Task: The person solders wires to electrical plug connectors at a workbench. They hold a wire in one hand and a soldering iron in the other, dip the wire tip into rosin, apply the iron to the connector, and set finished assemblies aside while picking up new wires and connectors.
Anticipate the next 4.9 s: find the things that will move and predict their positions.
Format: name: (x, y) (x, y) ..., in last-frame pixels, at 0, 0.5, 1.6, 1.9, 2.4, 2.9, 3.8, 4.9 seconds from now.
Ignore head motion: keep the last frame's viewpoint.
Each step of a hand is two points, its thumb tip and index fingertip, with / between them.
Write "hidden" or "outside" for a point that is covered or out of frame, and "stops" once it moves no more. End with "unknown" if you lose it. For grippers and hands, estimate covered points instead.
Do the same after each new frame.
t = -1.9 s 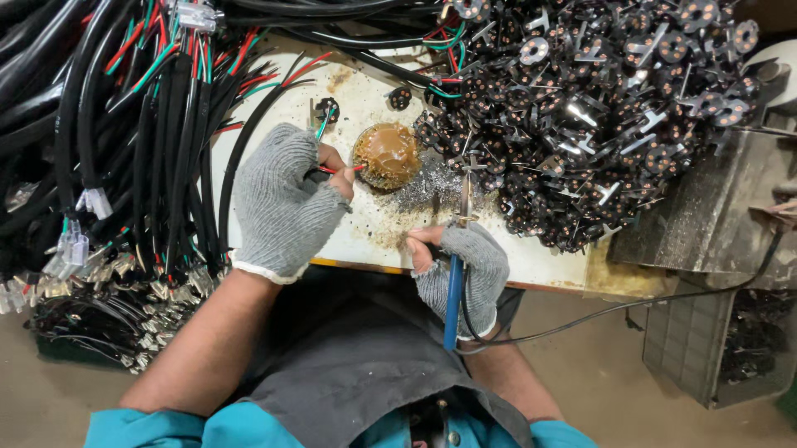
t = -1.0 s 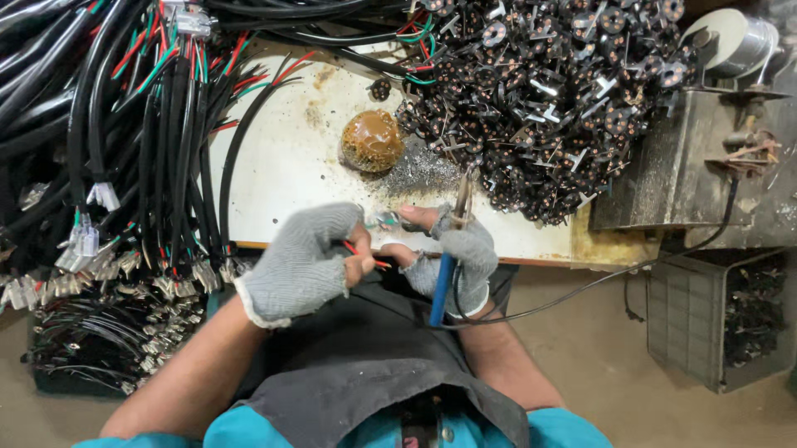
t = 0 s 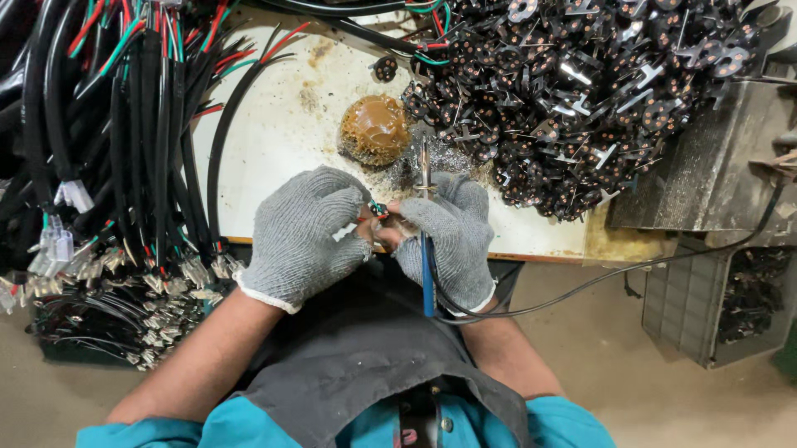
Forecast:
blue-handled soldering iron: (426, 233) (423, 231) (429, 292) (426, 287) (435, 285) (430, 290) (451, 261) (487, 240)
right hand: (371, 235)/(395, 206) (370, 231)/(390, 200) (412, 280)/(407, 262) (407, 272)/(402, 255) (412, 270)/(411, 250) (407, 276)/(401, 255) (414, 269)/(422, 235) (447, 206)/(470, 205)

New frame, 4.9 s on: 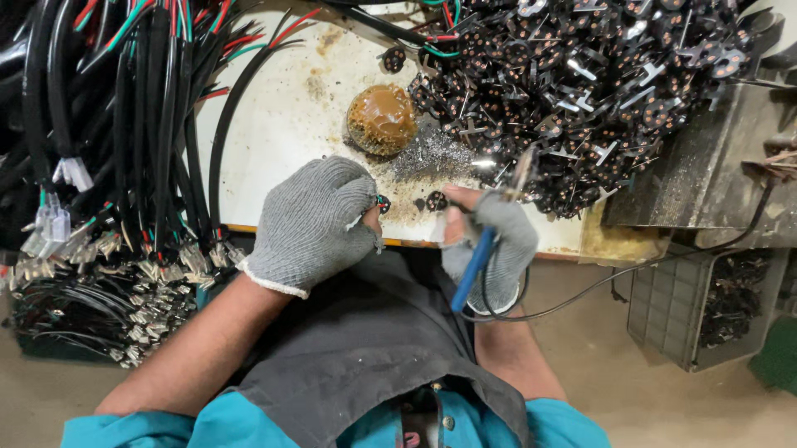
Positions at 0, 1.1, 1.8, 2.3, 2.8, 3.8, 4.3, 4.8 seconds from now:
blue-handled soldering iron: (488, 234) (438, 233) (443, 238) (468, 236) (449, 235) (425, 226) (416, 217) (413, 190)
black cable with round connector attached: (341, 227) (348, 226) (350, 226) (338, 246) hidden hidden hidden hidden
small round black connector: (436, 200) (428, 188) (409, 201) stops
bundle of black cables with connectors: (364, 9) (364, 9) (364, 9) (364, 9) hidden outside outside outside
left hand: (371, 208)/(366, 199) (374, 210)/(369, 201) (379, 209)/(369, 199) (376, 252)/(370, 204) (412, 95)/(455, 24) outside outside outside
right hand: (450, 201)/(473, 199) (415, 205)/(404, 191) (404, 212)/(413, 209) (396, 238)/(419, 199) (415, 209)/(423, 194) (397, 207)/(403, 197) (398, 200)/(402, 182) unknown

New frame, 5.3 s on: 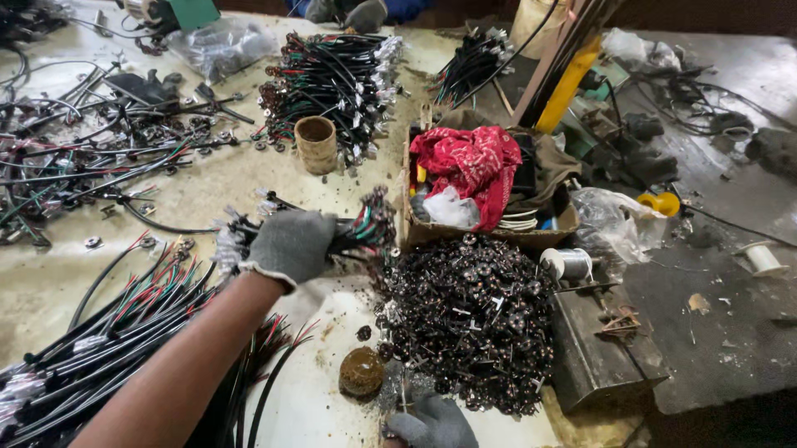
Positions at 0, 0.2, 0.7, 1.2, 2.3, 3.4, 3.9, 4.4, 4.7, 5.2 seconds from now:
blue-handled soldering iron: (405, 416) (406, 422) (404, 429) (404, 446) outside outside outside outside outside outside
black cable with red and green wires: (263, 398) (263, 398) (263, 398) (263, 398) outside outside outside outside outside outside
bundle of black cables with connectors: (305, 236) (310, 209) (309, 216) (311, 194) hidden hidden hidden hidden hidden hidden
left hand: (331, 247)/(321, 234) (327, 230)/(320, 193) (336, 250)/(333, 200) (346, 218)/(338, 165) outside outside outside outside outside outside
right hand: (392, 432)/(391, 415) (392, 439)/(391, 423) (394, 447)/(394, 436) outside/(393, 436) outside/(429, 439) outside outside outside outside outside

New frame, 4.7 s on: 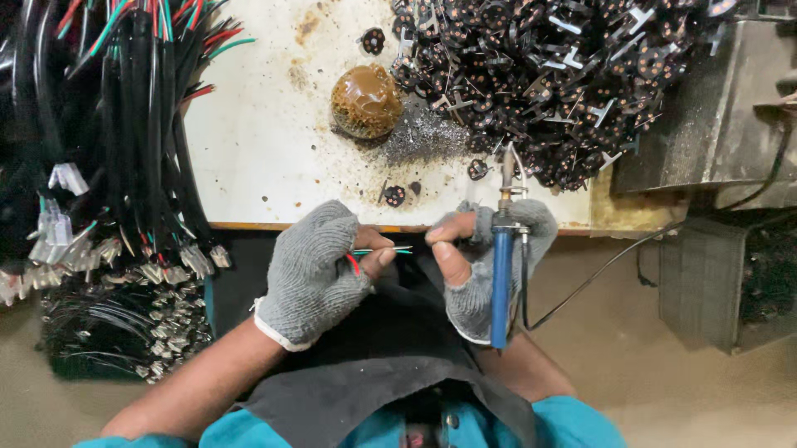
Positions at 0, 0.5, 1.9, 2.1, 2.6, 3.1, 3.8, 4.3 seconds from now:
blue-handled soldering iron: (503, 243) (480, 242) (438, 233) (459, 233) (453, 276) (450, 288) (439, 292) (451, 291)
black cable with red and green wires: (336, 259) (330, 256) (267, 190) (315, 238) (337, 231) (342, 235) stops
small round black connector: (394, 195) (394, 195) (391, 208) stops
left hand: (394, 260)/(380, 250) (391, 256)/(381, 246) (337, 168)/(323, 168) (368, 232)/(362, 226) (379, 232)/(371, 224) (379, 236)/(365, 225) (381, 240)/(369, 223) (382, 238)/(371, 220)
right hand: (425, 251)/(437, 232) (412, 260)/(421, 240) (389, 226)/(406, 207) (405, 245)/(421, 210) (417, 269)/(426, 247) (422, 278)/(418, 254) (424, 283)/(411, 269) (426, 278)/(421, 260)

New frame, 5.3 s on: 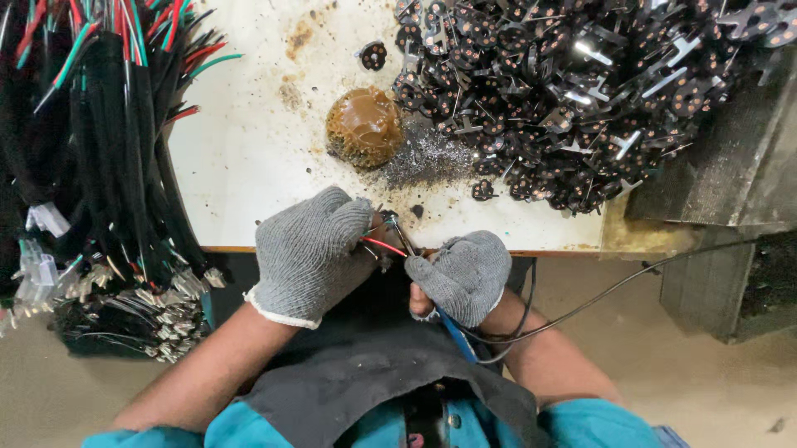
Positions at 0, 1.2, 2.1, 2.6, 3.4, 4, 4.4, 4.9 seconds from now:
blue-handled soldering iron: (435, 295) (446, 289) (468, 235) (494, 237) (462, 247) (459, 259) (469, 244) (469, 251)
small round black connector: (389, 219) (389, 215) (391, 212) (392, 212) (388, 192) stops
left hand: (379, 247)/(371, 235) (381, 230)/(369, 226) (382, 233)/(372, 219) (381, 236)/(370, 220) (376, 230)/(369, 230) (378, 238)/(371, 236) (375, 248)/(376, 238) (388, 254)/(376, 247)
right hand: (415, 276)/(412, 275) (424, 274)/(420, 252) (424, 218)/(445, 194) (424, 220)/(443, 215) (397, 245)/(411, 226) (395, 239)/(412, 237) (402, 235)/(412, 233) (406, 242)/(416, 240)

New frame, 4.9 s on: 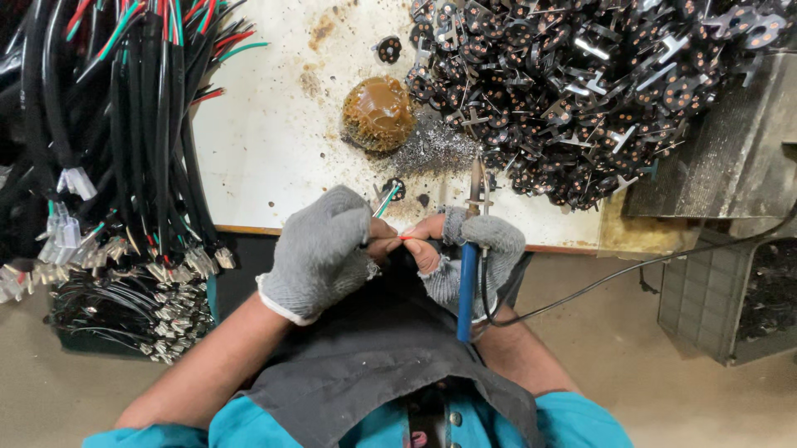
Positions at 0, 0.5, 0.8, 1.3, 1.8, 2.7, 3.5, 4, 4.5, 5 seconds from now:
blue-handled soldering iron: (471, 248) (476, 237) (473, 241) (466, 232) (462, 229) (443, 223) (435, 221) (434, 222) (449, 278) (435, 283)
black cable with red and green wires: (347, 243) (270, 146) (272, 147) (277, 140) (289, 183) (333, 216) (341, 222) (341, 221) (347, 224) (349, 225)
small round black connector: (394, 189) (320, 84) (315, 89) (320, 86) (342, 130) (386, 192) (386, 197) (385, 195) (389, 201) (391, 202)
left hand: (392, 248)/(381, 240) (335, 134)/(313, 137) (336, 137)/(314, 136) (339, 126)/(320, 129) (338, 177)/(327, 173) (374, 211)/(361, 208) (379, 215)/(368, 207) (378, 211)/(366, 200) (380, 212)/(371, 203) (382, 214)/(372, 208)
right hand: (410, 237)/(420, 235) (426, 212)/(451, 211) (421, 214)/(433, 212) (417, 208)/(434, 206) (413, 206)/(425, 199) (386, 210)/(403, 185) (383, 221)/(399, 189) (383, 221)/(397, 186) (416, 260)/(425, 243) (412, 269)/(412, 249)

